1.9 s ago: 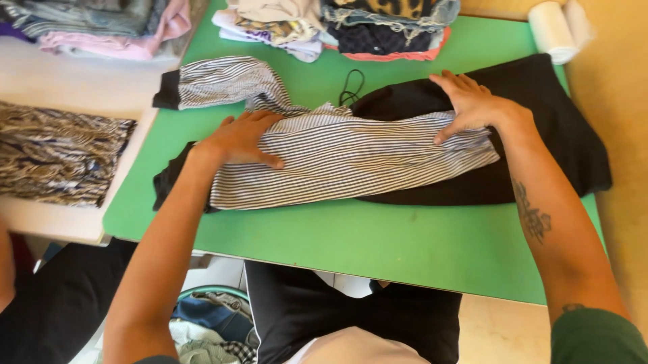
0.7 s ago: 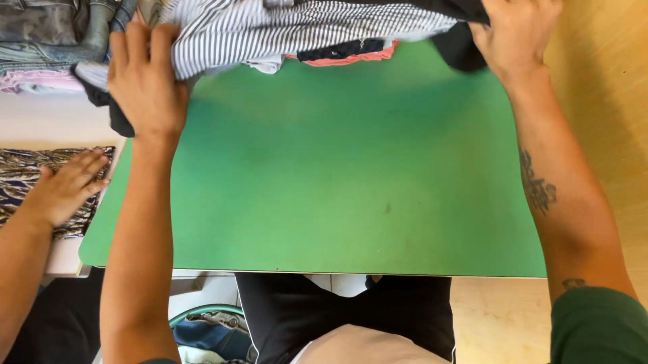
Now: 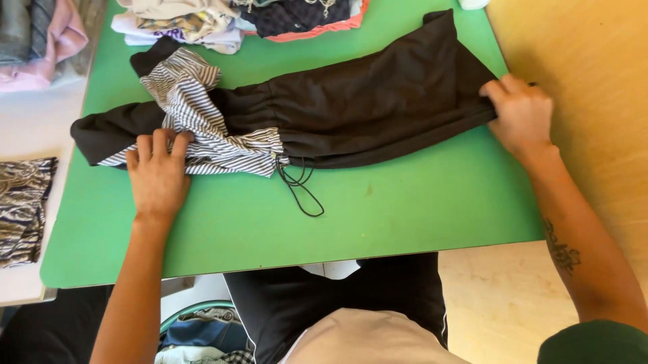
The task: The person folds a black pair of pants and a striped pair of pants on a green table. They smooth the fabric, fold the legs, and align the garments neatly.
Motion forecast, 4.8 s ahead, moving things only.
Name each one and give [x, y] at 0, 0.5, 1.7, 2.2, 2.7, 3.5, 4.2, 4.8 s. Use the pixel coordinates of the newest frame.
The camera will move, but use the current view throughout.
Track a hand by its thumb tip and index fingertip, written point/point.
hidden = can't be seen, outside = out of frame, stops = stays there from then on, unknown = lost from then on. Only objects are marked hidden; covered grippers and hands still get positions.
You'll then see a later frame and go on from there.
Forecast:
black garment with striped sleeves: [304, 119] [306, 123] [293, 126] [308, 131] [312, 125] [311, 123] [313, 118] [320, 120]
left hand: [170, 164]/[183, 140] [168, 167]/[184, 139] [154, 147]/[151, 151] [162, 153]/[154, 150] [230, 150]/[234, 145] [185, 120]/[192, 121] [196, 84]/[197, 90] [213, 106]/[213, 112]
right hand: [496, 113]/[486, 94] [499, 159]/[490, 137] [180, 41]/[188, 51] [286, 58]/[283, 65] [352, 57]/[345, 65] [371, 93]/[375, 81] [409, 39]/[407, 43] [386, 68]/[393, 72]

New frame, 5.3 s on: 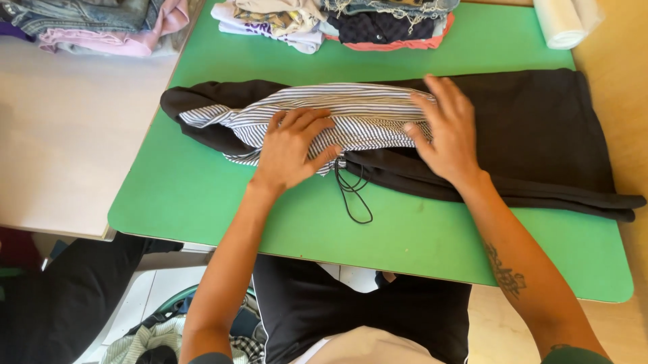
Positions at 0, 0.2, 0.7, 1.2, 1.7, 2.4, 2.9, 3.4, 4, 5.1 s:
black garment with striped sleeves: [377, 134] [374, 133] [369, 130] [370, 129] [367, 130] [367, 133] [368, 132] [372, 137] [366, 141] [355, 133]
left hand: [336, 146]/[330, 123] [320, 159]/[325, 123] [205, 128]/[212, 96] [189, 125]/[197, 121] [190, 95]/[201, 92] [222, 106]/[224, 107] [223, 113]/[212, 112] [208, 106]/[212, 117] [180, 109]/[177, 107] [160, 92]/[171, 74]
right hand: [410, 125]/[412, 100] [390, 135]/[388, 108] [391, 137]/[385, 113] [387, 137]/[383, 111] [388, 135]/[386, 116] [399, 121]/[401, 122] [288, 156]/[294, 160] [307, 184]/[315, 187] [304, 186]/[323, 195] [250, 120]/[258, 121]

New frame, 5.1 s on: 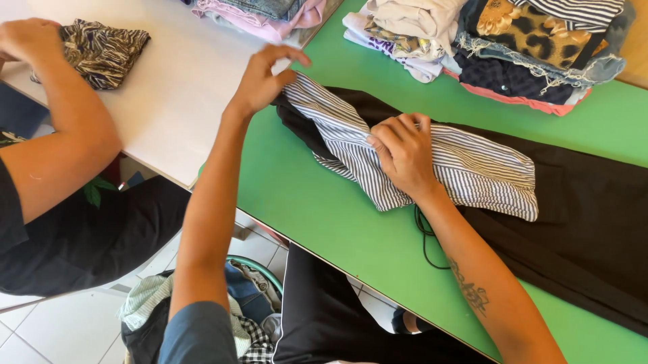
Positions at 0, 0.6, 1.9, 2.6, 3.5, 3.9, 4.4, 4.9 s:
black garment with striped sleeves: [466, 182] [468, 183] [468, 190] [472, 185] [459, 189] [456, 190] [468, 195] [475, 196]
left hand: [290, 82]/[307, 69] [287, 111]/[304, 105] [326, 108]/[322, 107] [481, 181]/[485, 156] [467, 185]/[469, 154] [463, 187]/[464, 156] [461, 186]/[462, 159] [477, 252]/[500, 239]
right hand: [369, 135]/[373, 138] [395, 141]/[414, 125] [565, 181]/[584, 166] [484, 167]/[490, 148] [616, 193]/[635, 175] outside [608, 302]/[626, 271] outside

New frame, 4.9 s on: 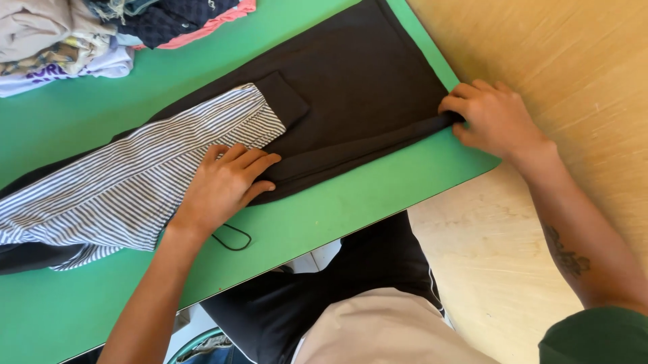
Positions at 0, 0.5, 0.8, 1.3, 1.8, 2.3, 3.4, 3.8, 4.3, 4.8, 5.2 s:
black garment with striped sleeves: [231, 144] [233, 147] [232, 146] [229, 149] [231, 148] [222, 152] [215, 153] [220, 144] stops
left hand: [273, 182]/[275, 158] [275, 184]/[271, 166] [258, 179]/[269, 186] [273, 200]/[270, 199] [294, 216]/[302, 183] [269, 192]/[272, 172] outside outside outside outside outside
right hand: [460, 125]/[444, 113] [471, 102]/[455, 98] [483, 119]/[468, 118] [451, 144]/[442, 128] [314, 173]/[302, 139] [378, 126]/[380, 99] [197, 165]/[177, 136] [202, 155]/[186, 125] stops

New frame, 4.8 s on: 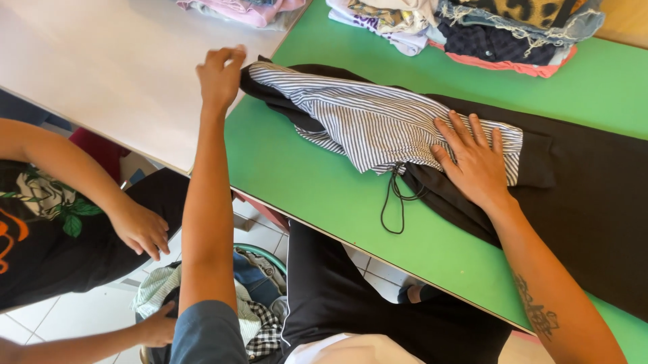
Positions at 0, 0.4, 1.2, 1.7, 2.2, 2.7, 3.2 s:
left hand: [238, 53]/[248, 54] [258, 75]/[266, 75] [274, 95]/[272, 65] [263, 62]/[270, 89] [278, 56]/[283, 67] [268, 42]/[269, 68] [273, 54]/[266, 68]
right hand: [434, 148]/[438, 120] [436, 148]/[438, 120] [391, 137]/[393, 134] [316, 105]/[314, 95] [320, 107]/[321, 105] [321, 118]/[322, 120] [322, 123]/[322, 121]

